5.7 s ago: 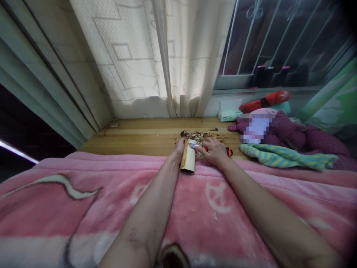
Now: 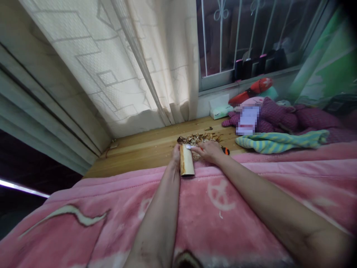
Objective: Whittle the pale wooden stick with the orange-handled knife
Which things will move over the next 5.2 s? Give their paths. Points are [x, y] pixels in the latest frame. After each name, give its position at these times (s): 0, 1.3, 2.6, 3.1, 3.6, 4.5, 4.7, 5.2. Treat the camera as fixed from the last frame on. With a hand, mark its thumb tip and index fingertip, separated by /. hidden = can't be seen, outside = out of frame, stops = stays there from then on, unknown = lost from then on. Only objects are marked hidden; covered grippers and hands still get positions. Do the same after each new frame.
orange-handled utility knife: [208, 150] [205, 151] [207, 150] [213, 145] [215, 145] [206, 152] [210, 148] [207, 150]

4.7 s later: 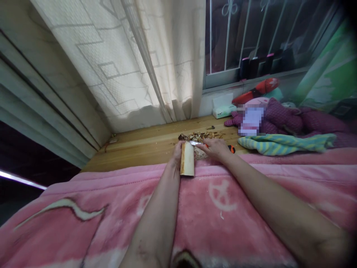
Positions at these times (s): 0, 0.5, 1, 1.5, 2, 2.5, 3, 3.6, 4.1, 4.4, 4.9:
orange-handled utility knife: [212, 147] [209, 149] [207, 150] [211, 145] [211, 144] [208, 143] [207, 146] [209, 143] [211, 149] [208, 153] [211, 150]
left hand: [186, 142]/[193, 147] [186, 142]/[193, 146] [184, 140]/[192, 143] [193, 150]/[195, 149] [194, 161]/[195, 145] [188, 146]/[190, 146] [197, 168]/[195, 156] [197, 155]/[196, 155] [196, 161]/[193, 154] [194, 160]/[194, 156] [193, 160]/[196, 158]
right hand: [196, 147]/[203, 148] [194, 150]/[202, 149] [193, 153]/[201, 151] [208, 146]/[205, 143] [206, 145]/[203, 140] [201, 145]/[202, 141] [199, 149]/[201, 148] [201, 145]/[202, 142] [198, 151]/[205, 152] [195, 155]/[202, 154] [198, 150]/[203, 150]

